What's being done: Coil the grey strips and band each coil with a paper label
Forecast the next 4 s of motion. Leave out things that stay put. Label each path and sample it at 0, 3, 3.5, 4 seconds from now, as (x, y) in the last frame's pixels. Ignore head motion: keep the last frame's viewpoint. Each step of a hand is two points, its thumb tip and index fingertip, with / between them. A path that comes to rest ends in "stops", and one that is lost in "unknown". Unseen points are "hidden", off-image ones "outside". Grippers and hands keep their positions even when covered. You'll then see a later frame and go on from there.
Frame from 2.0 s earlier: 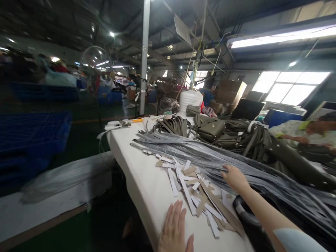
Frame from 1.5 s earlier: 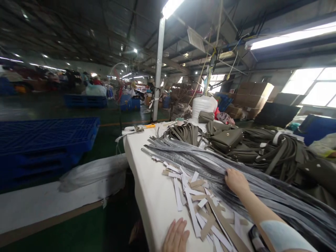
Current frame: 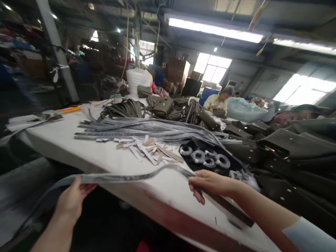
grey strip in clear film: (136, 176) (165, 246) (156, 235) outside
right hand: (189, 179)/(193, 193) outside/(162, 235) (167, 243)/outside outside

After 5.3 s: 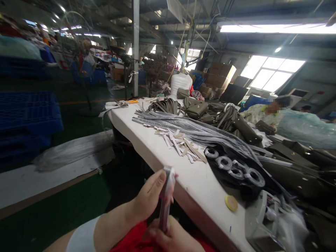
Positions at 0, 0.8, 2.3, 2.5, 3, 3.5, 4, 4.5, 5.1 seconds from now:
grey strip in clear film: (168, 185) (164, 176) (163, 226) (155, 221) (147, 232) (155, 241) (153, 247) (155, 250) (160, 239)
white paper label: hidden hidden hidden hidden (180, 156) (168, 222) (161, 227) (163, 235) (166, 219)
left hand: (166, 173)/(177, 178) (164, 163)/(171, 170) (171, 209)/(163, 218) (161, 208)/(154, 220) (160, 211)/(152, 218) (167, 215)/(164, 225) (167, 217)/(163, 229) (167, 228)/(163, 236) (166, 220)/(163, 225)
right hand: (150, 232)/(143, 244) (157, 216)/(152, 222) unknown

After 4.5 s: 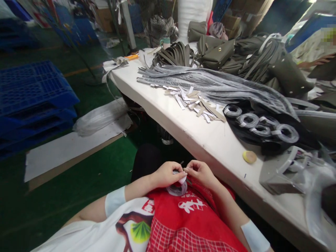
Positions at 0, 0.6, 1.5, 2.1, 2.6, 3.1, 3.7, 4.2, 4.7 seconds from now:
grey strip in clear film: (177, 188) (180, 181) (177, 181) (204, 172) (207, 176) (210, 169) (198, 165) (201, 161) (228, 148)
white paper label: (183, 178) (184, 169) (180, 170) (200, 171) (202, 175) (206, 170) (197, 164) (196, 163) (225, 149)
left hand: (186, 175)/(183, 179) (184, 169)/(182, 172) (185, 176)/(183, 173) (205, 169)/(201, 167) (208, 173)/(204, 171) (211, 170)/(206, 166) (201, 161)/(199, 161) (199, 161)/(200, 163) unknown
right hand: (186, 167)/(189, 173) (185, 165)/(185, 171) (187, 175)/(182, 172) (296, 181)/(292, 178) (301, 189)/(295, 190) (248, 181)/(241, 184) (199, 167)/(199, 176) (196, 164)/(193, 170) (219, 151)/(218, 151)

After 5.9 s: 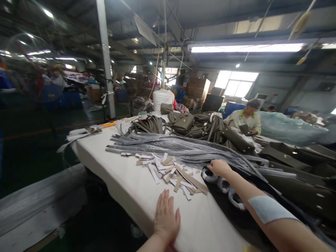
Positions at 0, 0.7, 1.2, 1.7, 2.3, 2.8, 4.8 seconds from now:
grey strip in clear film: hidden (192, 149) (149, 225) (98, 230) outside outside outside
left hand: (176, 209)/(173, 198) (179, 211)/(174, 198) (157, 229)/(164, 207) (85, 236)/(103, 227) outside outside unknown
right hand: (209, 168)/(212, 167) (190, 151)/(192, 154) outside outside outside outside outside

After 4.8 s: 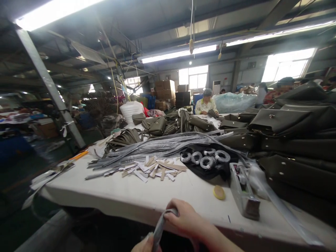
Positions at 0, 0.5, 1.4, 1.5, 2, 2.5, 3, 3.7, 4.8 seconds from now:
grey strip in clear film: (160, 225) (131, 232) (147, 234) (155, 240) (146, 234) (154, 249) outside outside outside

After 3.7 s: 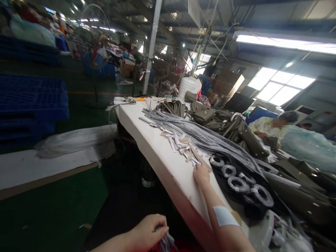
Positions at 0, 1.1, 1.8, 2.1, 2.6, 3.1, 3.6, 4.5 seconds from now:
grey strip in clear film: (165, 241) outside outside outside outside outside outside (158, 251)
brown-backed paper label: hidden hidden (206, 187) (201, 191) (172, 230) (162, 239) (172, 222) (164, 250)
left hand: (168, 230)/(164, 237) (177, 230)/(172, 238) (178, 234)/(173, 242) (177, 232)/(172, 242) (174, 234)/(171, 241) (167, 225)/(167, 235) (164, 226)/(166, 234) (166, 223)/(167, 233)
right hand: (195, 168)/(196, 167) (208, 196)/(206, 197) (212, 193)/(209, 194) (208, 201)/(205, 201) (186, 243)/(179, 235) outside/(165, 251) outside/(174, 235) outside

